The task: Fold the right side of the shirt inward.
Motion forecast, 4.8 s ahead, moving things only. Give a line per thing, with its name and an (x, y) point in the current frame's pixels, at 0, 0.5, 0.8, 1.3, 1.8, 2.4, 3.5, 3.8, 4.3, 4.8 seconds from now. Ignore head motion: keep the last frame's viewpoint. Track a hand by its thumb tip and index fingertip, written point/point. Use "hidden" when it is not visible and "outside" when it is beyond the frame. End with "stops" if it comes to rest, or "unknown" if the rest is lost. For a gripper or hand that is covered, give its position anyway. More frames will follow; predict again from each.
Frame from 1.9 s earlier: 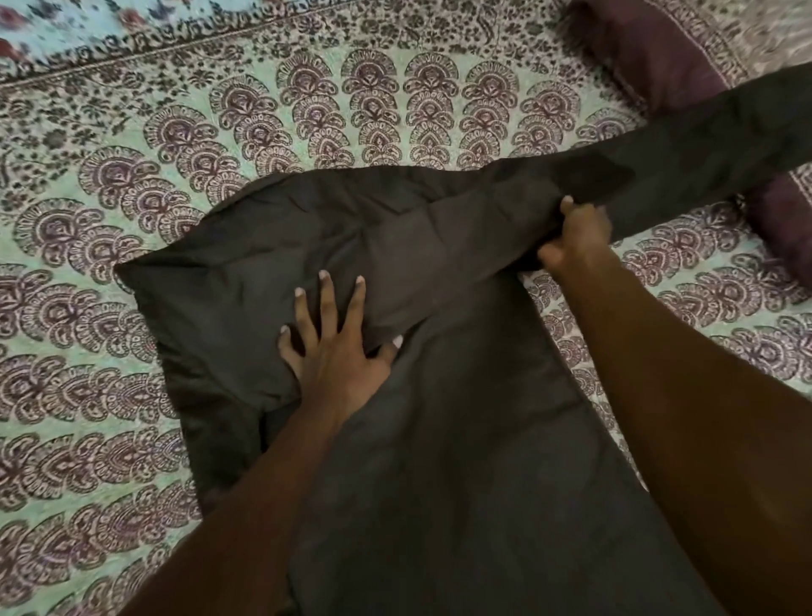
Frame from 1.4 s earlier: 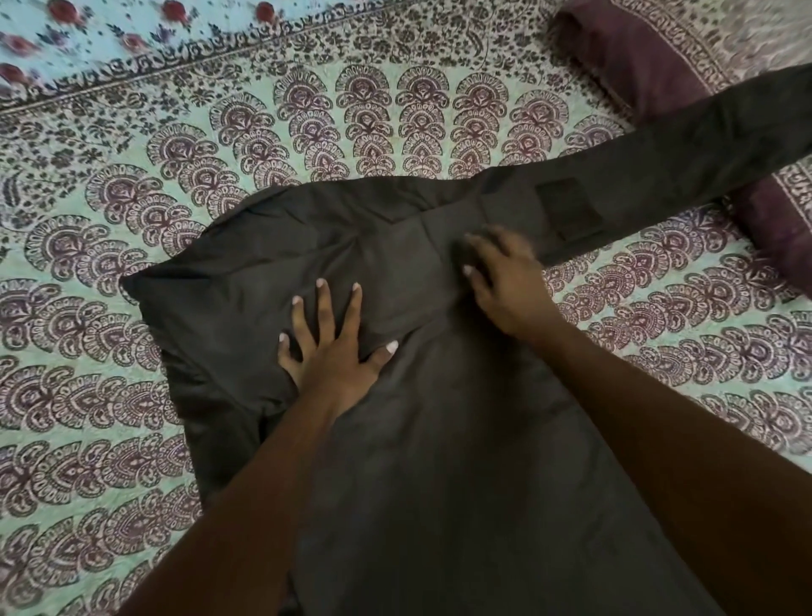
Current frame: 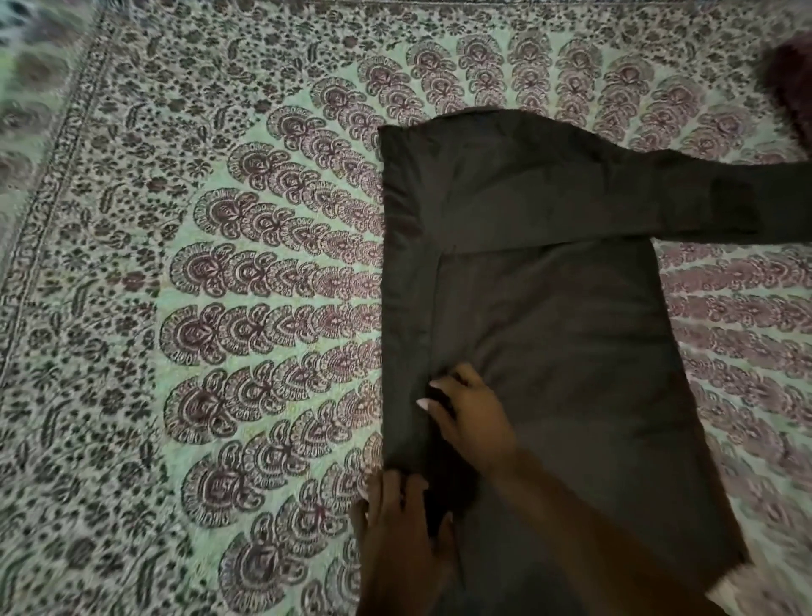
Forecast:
left hand: (453, 533)/(429, 496) (466, 587)/(454, 575) (444, 576)/(426, 536) (446, 586)/(414, 509) (449, 479)/(428, 461) (434, 373)/(409, 310) (431, 370)/(406, 310) (431, 372)/(406, 307) (454, 553)/(423, 472) (424, 531)/(403, 480)
right hand: (421, 399)/(434, 390) (444, 505)/(466, 479) (457, 499)/(460, 457) (438, 496)/(411, 450) (434, 371)/(419, 324) (429, 283)/(420, 244) (374, 178)/(376, 139) (405, 258)/(396, 219) (414, 382)/(397, 335) (487, 568)/(450, 536)

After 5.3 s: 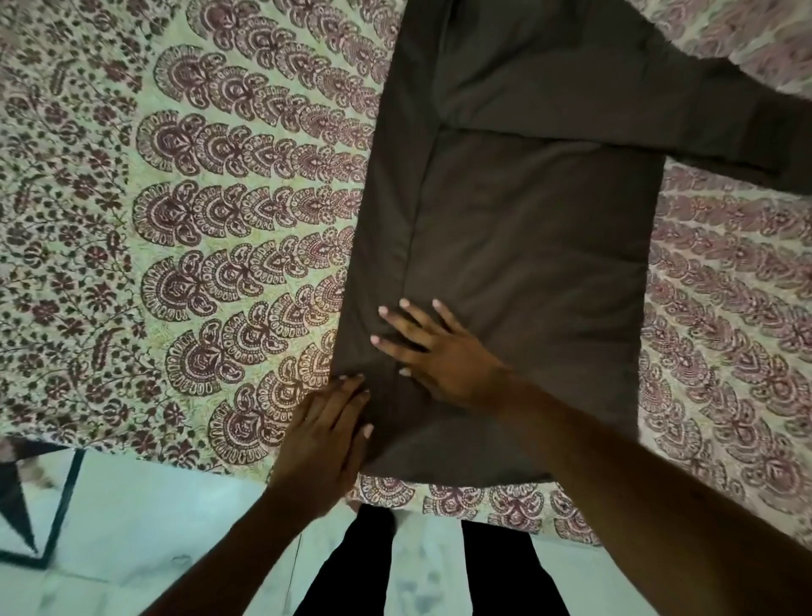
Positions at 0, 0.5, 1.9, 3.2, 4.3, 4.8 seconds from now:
left hand: (366, 424)/(365, 391) (556, 229)/(551, 176) (549, 110)/(549, 128) (392, 377)/(394, 304) (423, 248)/(408, 198) (412, 238)/(401, 184)
right hand: (403, 364)/(379, 333) (628, 211)/(629, 191) (639, 159)/(645, 167) (398, 429)/(408, 383) (436, 224)/(423, 183) (454, 111)/(458, 58)

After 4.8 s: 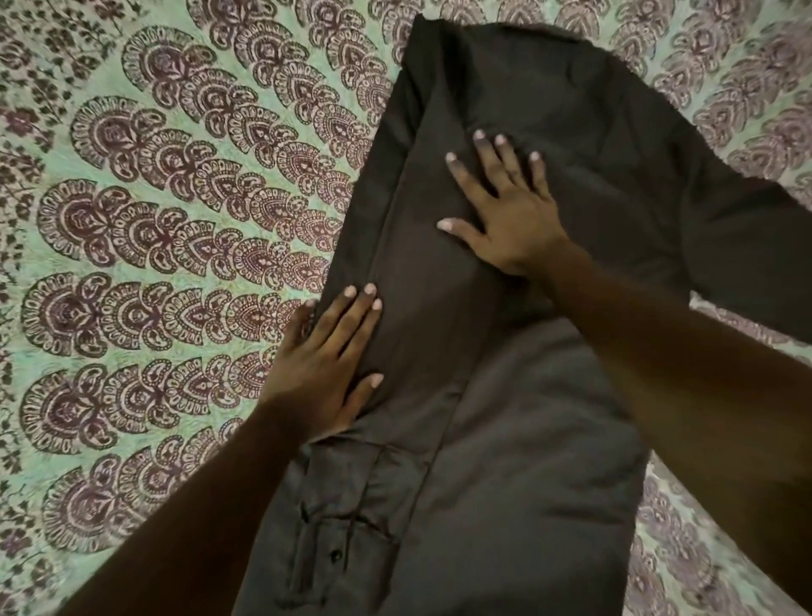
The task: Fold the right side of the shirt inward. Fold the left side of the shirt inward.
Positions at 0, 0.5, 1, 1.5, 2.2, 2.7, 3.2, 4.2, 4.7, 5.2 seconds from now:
dark brown long-sleeved shirt: (495, 337) (495, 337) (495, 337) (495, 337) (495, 337) (495, 337) (609, 329) (477, 319) (471, 319) (482, 310)
left hand: (375, 369)/(368, 301) (372, 369)/(365, 298) (374, 371)/(367, 300) (370, 380)/(363, 312) (381, 515)/(389, 407) (733, 407)/(762, 344) (767, 401)/outside (758, 274)/(758, 257) (396, 128)/(395, 109) (245, 26)/(216, 0)
right hand: (442, 220)/(456, 153) (412, 136)/(422, 67) (390, 158)/(414, 85) (447, 303)/(470, 249) (418, 525)/(442, 452) outside outside outside (693, 233)/(699, 239) (591, 221)/(607, 222)

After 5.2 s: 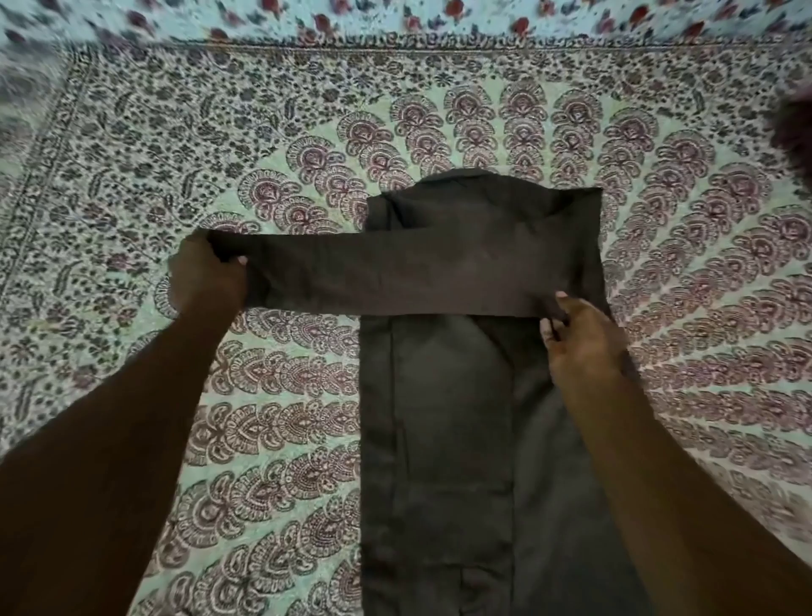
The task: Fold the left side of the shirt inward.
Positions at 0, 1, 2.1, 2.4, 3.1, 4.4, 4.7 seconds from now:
dark brown long-sleeved shirt: (495, 387) (492, 409) (496, 433) (494, 433) (487, 419) (489, 408) (501, 410)
left hand: (250, 258)/(224, 246) (390, 323)/(372, 285) (649, 606)/(614, 548) outside/(618, 607) outside/(594, 611) (500, 320)/(497, 311) (533, 335)/(521, 300)
right hand: (551, 299)/(564, 294) (563, 351)/(577, 325) outside outside outside (625, 452)/(600, 399) (621, 446)/(597, 398)

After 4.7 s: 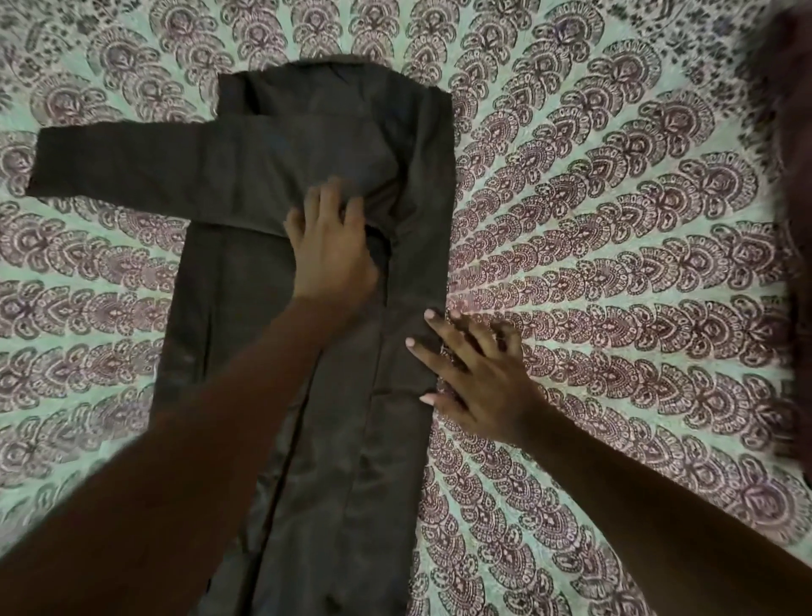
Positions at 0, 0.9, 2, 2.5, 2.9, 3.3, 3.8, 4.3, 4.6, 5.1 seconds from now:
left hand: (356, 257)/(355, 218) (408, 328)/(390, 270) (407, 330)/(388, 270) (407, 330)/(388, 270) (404, 386)/(393, 327) outside/(341, 534) (347, 604)/(356, 531) outside/(336, 581) (265, 457)/(270, 413) (153, 266)/(127, 233)
right hand: (426, 386)/(420, 336) (389, 127)/(403, 113) (429, 154)/(435, 113) (413, 179)/(436, 132) (419, 346)/(414, 302) (378, 507)/(381, 445) (411, 604)/(398, 564) outside/(372, 598) (341, 481)/(345, 443) (248, 280)/(261, 250)

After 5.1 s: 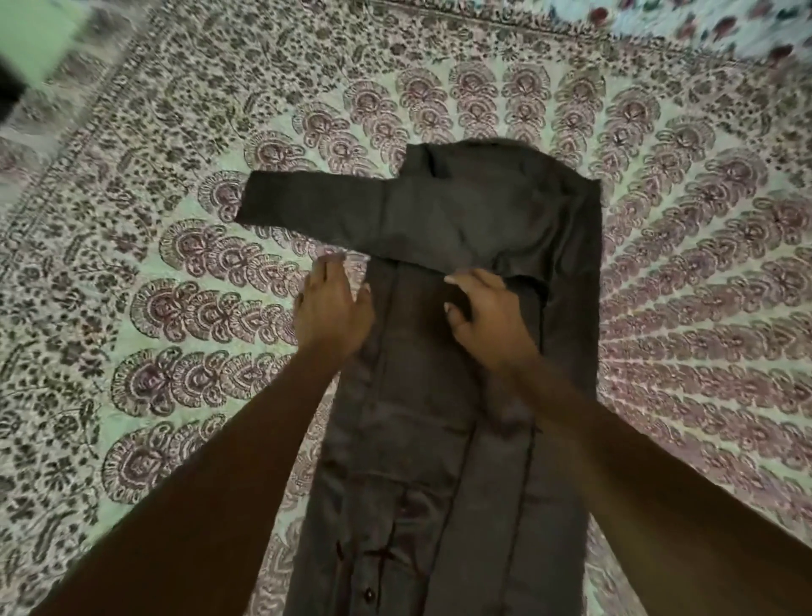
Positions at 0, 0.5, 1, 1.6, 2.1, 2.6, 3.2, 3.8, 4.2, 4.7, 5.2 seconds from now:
dark brown long-sleeved shirt: (467, 368) (484, 353) (475, 345) (464, 392) (463, 399) (468, 393) (461, 388) (454, 378) (455, 369) (451, 353) (451, 358)
left hand: (363, 289)/(342, 259) (290, 219)/(277, 192) (308, 190)/(298, 190) (490, 476)/(487, 448) outside outside (474, 588)/(488, 523) (503, 394)/(504, 377) (511, 304)/(507, 267) (562, 265)/(540, 250) (541, 265)/(536, 262)
right hand: (448, 309)/(450, 285) (407, 279)/(418, 258) (401, 263)/(417, 256) (513, 353)/(504, 356) (554, 563)/(559, 536) (509, 594)/(525, 568) (535, 503)/(566, 481) (567, 340)/(582, 332) (585, 222)/(586, 247) (594, 178)/(607, 201) (592, 180)/(613, 180)

